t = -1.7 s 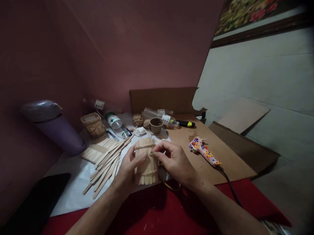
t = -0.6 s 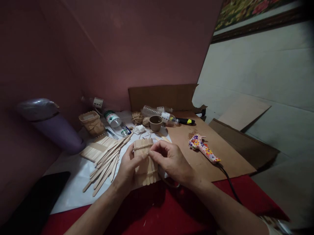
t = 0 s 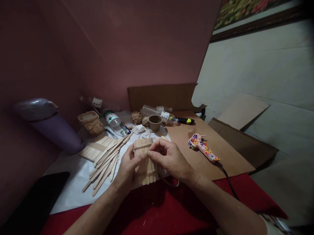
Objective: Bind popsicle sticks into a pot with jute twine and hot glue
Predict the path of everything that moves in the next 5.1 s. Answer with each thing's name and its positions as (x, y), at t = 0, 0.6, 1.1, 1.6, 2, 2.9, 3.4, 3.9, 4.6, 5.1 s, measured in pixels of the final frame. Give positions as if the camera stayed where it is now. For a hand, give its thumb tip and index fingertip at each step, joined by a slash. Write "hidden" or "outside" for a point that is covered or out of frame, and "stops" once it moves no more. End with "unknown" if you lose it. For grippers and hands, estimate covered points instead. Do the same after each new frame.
popsicle-stick pot bound with twine: (145, 162) (146, 161) (144, 160) (143, 160) (143, 158) (120, 144) (123, 144) (130, 147) (143, 160) (143, 161)
floral-patterned hot glue gun: (203, 148) (203, 148) (203, 148) (203, 148) (203, 148) (203, 148) (200, 145) (218, 139) (180, 160) (175, 161)
left hand: (149, 152)/(146, 143) (149, 152)/(146, 142) (146, 152)/(144, 142) (145, 152)/(142, 142) (145, 151)/(141, 141) (120, 139)/(121, 133) (122, 141)/(125, 134) (131, 142)/(133, 138) (142, 152)/(149, 142) (144, 153)/(149, 143)
right hand: (148, 152)/(151, 153) (148, 151)/(152, 153) (149, 150)/(150, 152) (146, 153)/(148, 155) (151, 150)/(150, 154) (148, 150)/(145, 151) (196, 151)/(199, 143) (214, 135)/(214, 145) (177, 174)/(185, 187) (170, 174)/(183, 190)

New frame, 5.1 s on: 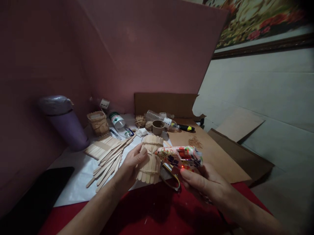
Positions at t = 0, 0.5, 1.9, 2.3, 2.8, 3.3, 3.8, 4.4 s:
popsicle-stick pot bound with twine: (150, 159) (150, 159) (151, 160) (150, 160) (138, 147) (127, 139) (127, 141) (141, 151)
floral-patterned hot glue gun: (182, 158) (180, 159) (188, 152) (210, 132) (196, 148) (201, 152) stops
left hand: (152, 151)/(156, 143) (152, 151)/(156, 144) (150, 148)/(157, 149) (147, 146)/(157, 150) (133, 137)/(145, 137) (118, 130)/(131, 128) (121, 131)/(131, 130) (139, 140)/(146, 142)
right hand: (178, 168)/(187, 185) (178, 169)/(186, 187) (184, 164)/(188, 181) (201, 142)/(198, 149) (198, 151)/(197, 146) (157, 158)/(155, 161) (147, 161)/(146, 162) (161, 142)/(160, 143)

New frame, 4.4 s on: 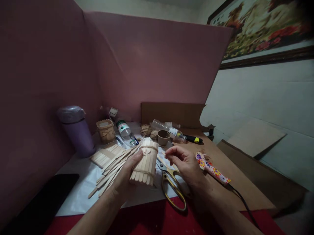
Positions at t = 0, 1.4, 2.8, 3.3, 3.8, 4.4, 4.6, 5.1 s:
popsicle-stick pot bound with twine: (145, 162) (154, 172) stops
left hand: (144, 151)/(150, 153) (157, 159)/(160, 157) stops
right hand: (166, 154)/(165, 155) (164, 163)/(165, 158) (164, 161)/(167, 155) (164, 161)/(166, 156) (163, 161)/(166, 159) (165, 162)/(166, 157) (165, 159)/(167, 155) (161, 164)/(163, 149)

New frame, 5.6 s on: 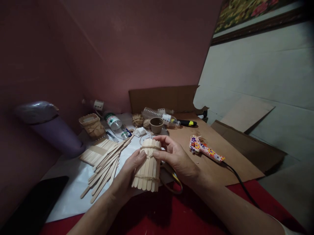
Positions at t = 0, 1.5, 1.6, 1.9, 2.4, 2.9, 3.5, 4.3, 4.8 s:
right hand: (153, 152)/(154, 139) (152, 153)/(153, 140) (152, 152)/(153, 140) (151, 153)/(152, 140) (156, 151)/(154, 138) (155, 151)/(153, 136) (153, 150)/(152, 136) (162, 148)/(152, 148) (154, 164)/(144, 155)

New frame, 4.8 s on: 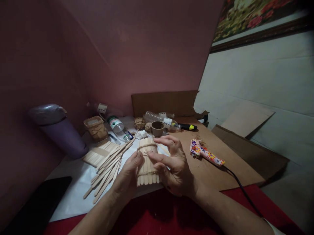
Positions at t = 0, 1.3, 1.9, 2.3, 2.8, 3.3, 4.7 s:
left hand: (146, 151)/(149, 147) (148, 153)/(145, 145) (146, 151)/(145, 144) (149, 154)/(145, 145) (150, 156)/(146, 145) (147, 152)/(145, 145) (151, 160)/(139, 142)
right hand: (156, 165)/(147, 156) (153, 157)/(153, 160) (166, 154)/(167, 158) (155, 157)/(153, 159) (156, 157)/(155, 161) (164, 154)/(164, 158) (157, 154)/(156, 159)

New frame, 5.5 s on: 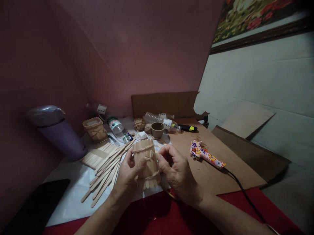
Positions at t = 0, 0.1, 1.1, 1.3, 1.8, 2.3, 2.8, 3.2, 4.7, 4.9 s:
popsicle-stick pot bound with twine: (146, 164) (147, 163) (146, 162) (146, 163) (147, 164) (146, 164) (144, 161) (140, 158) (146, 160) (147, 159)
left hand: (148, 158)/(143, 146) (147, 157)/(143, 146) (149, 161)/(138, 142) (146, 158)/(140, 142) (145, 154)/(147, 145) (145, 154)/(146, 146) (142, 152)/(143, 144) (137, 150)/(137, 142) (142, 152)/(141, 143) (140, 154)/(137, 141)
right hand: (158, 155)/(159, 160) (161, 154)/(161, 158) (158, 158)/(158, 163) (158, 156)/(158, 161) (159, 155)/(158, 158) (161, 153)/(163, 159) (202, 132)/(208, 132) (219, 118)/(227, 123) (140, 176)/(143, 150) (141, 176)/(145, 145)

